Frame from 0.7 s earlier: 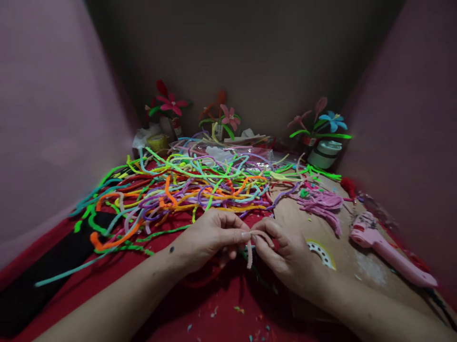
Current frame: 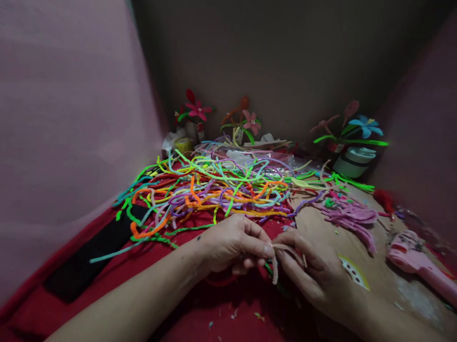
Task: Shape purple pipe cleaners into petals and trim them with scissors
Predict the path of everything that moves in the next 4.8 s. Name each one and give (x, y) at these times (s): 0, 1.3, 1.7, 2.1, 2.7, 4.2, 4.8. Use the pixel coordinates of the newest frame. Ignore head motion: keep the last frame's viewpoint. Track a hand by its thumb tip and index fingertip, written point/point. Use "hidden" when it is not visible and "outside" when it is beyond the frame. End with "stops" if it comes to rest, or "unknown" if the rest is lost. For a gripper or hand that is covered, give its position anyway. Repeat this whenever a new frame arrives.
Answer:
short folded peach pipe cleaner: (276, 253) (268, 264) (267, 264) (272, 240) (318, 208) (326, 219) (326, 219)
bunch of purple pipe cleaners: (303, 204) (303, 204) (303, 204) (303, 204) (303, 204) (395, 170) (243, 162)
left hand: (275, 254)/(271, 257) (270, 227)/(269, 257) (277, 247)/(280, 290) (262, 244)/(259, 257) (225, 189)/(223, 190) (209, 168)/(206, 171) (228, 191)/(230, 193)
right hand: (280, 253)/(279, 260) (279, 253)/(280, 266) (282, 257)/(279, 262) (279, 236)/(287, 247) (329, 208)/(311, 205) (341, 185)/(346, 172) (239, 170)/(239, 178)

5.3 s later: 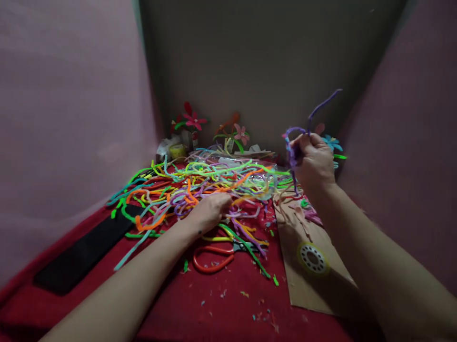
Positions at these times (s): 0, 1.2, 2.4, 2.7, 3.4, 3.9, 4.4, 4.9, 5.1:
bunch of purple pipe cleaners: (303, 133) outside (262, 215) (293, 217) (218, 210) (212, 197) (227, 195) (283, 211) (268, 223)
long pale pink pipe cleaner: hidden (300, 173) (297, 185) stops
left hand: (229, 211)/(228, 213) (294, 190)/(290, 184) (274, 216)/(268, 222) (225, 218)/(228, 222) (187, 193)/(195, 193) (174, 177)/(182, 188) (192, 198)/(194, 202) (188, 186)/(193, 193) (239, 227)/(248, 227)
right hand: (302, 134)/(300, 143) outside/(441, 132) (264, 201)/(262, 203) (278, 195)/(286, 203) (202, 193)/(200, 189) (192, 199)/(190, 189) (203, 185)/(207, 194) (272, 199)/(271, 207) (256, 204)/(254, 215)

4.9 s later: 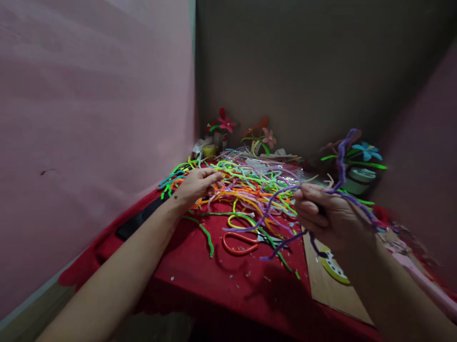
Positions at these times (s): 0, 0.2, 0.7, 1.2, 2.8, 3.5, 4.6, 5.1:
bunch of purple pipe cleaners: (314, 199) (299, 208) (283, 221) (335, 204) (302, 198) hidden (331, 214) (337, 210)
long green pipe cleaner: (271, 243) (271, 243) (271, 243) (271, 243) (271, 243) hidden (330, 323) (247, 171)
left hand: (225, 176)/(226, 184) (273, 209)/(279, 212) (268, 210)/(271, 215) (271, 227)/(263, 238) (263, 193)/(262, 200) (265, 195)/(265, 198) (322, 276)/(312, 265) (238, 173)/(234, 176)
right hand: (303, 191)/(301, 197) (288, 194)/(285, 203) (277, 204)/(272, 205) (326, 187)/(338, 189) (299, 175)/(298, 184) unknown

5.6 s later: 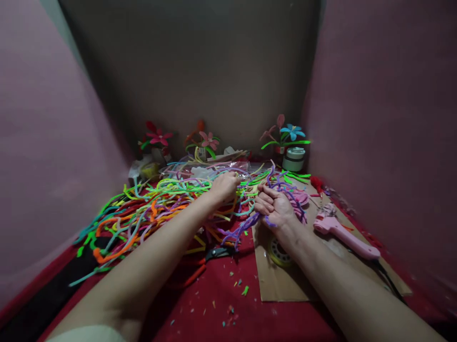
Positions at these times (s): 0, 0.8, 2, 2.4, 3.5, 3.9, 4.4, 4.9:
bunch of purple pipe cleaners: (263, 207) hidden (258, 213) (260, 214) (259, 215) (259, 213) (255, 214) (253, 217)
left hand: (243, 185)/(241, 179) (241, 192)/(240, 196) (205, 198)/(208, 202) (209, 204)/(208, 208) (220, 199)/(220, 199) (221, 201)/(219, 197) (214, 191)/(215, 199) (217, 196)/(222, 196)

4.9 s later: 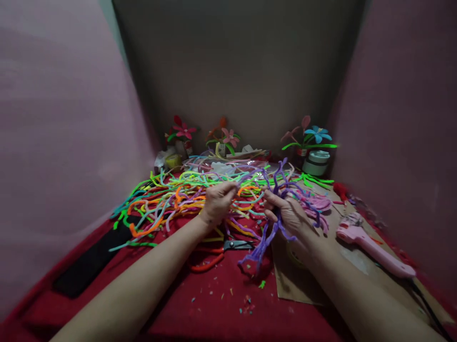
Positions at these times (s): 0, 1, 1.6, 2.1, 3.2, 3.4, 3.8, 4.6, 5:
bunch of purple pipe cleaners: (276, 214) (300, 203) (291, 207) (290, 207) (289, 209) (282, 213) (287, 211) (270, 215) (269, 221)
left hand: (239, 190)/(242, 191) (219, 181)/(222, 180) (224, 196)/(225, 199) (226, 191)/(229, 191) (241, 188)/(242, 190) (278, 209)/(281, 218) (276, 232)/(274, 236) (257, 175)/(256, 180) (277, 229)/(271, 235)
right hand: (264, 191)/(267, 198) (299, 171)/(301, 174) (286, 179)/(286, 180) (285, 181)/(283, 181) (286, 181)/(284, 182) (282, 180)/(278, 184) (283, 179)/(281, 187) (271, 190)/(271, 189) (276, 185)/(276, 187)

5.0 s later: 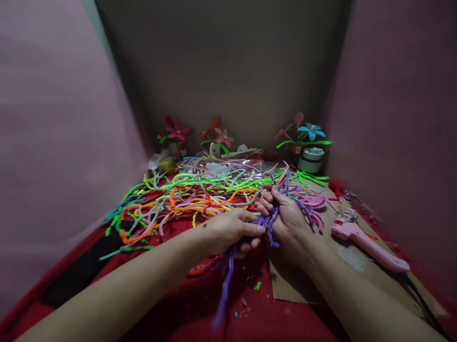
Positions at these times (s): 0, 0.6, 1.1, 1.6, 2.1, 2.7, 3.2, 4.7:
bunch of purple pipe cleaners: (263, 222) (258, 221) (235, 214) (246, 214) (256, 240) (240, 229) (230, 216) (219, 201)
left hand: (271, 230)/(265, 236) (240, 241)/(232, 252) (242, 215)/(242, 220) (256, 235)/(254, 240) (260, 256)/(247, 268) (230, 238)/(216, 250) (213, 219)/(211, 228) (190, 200)/(197, 191)
right hand: (270, 185)/(269, 187) (287, 180)/(297, 177) (253, 199)/(243, 206) (241, 205)/(242, 218) (275, 189)/(281, 198) (280, 185)/(279, 197) (275, 182)/(276, 193) (247, 209)/(243, 192)

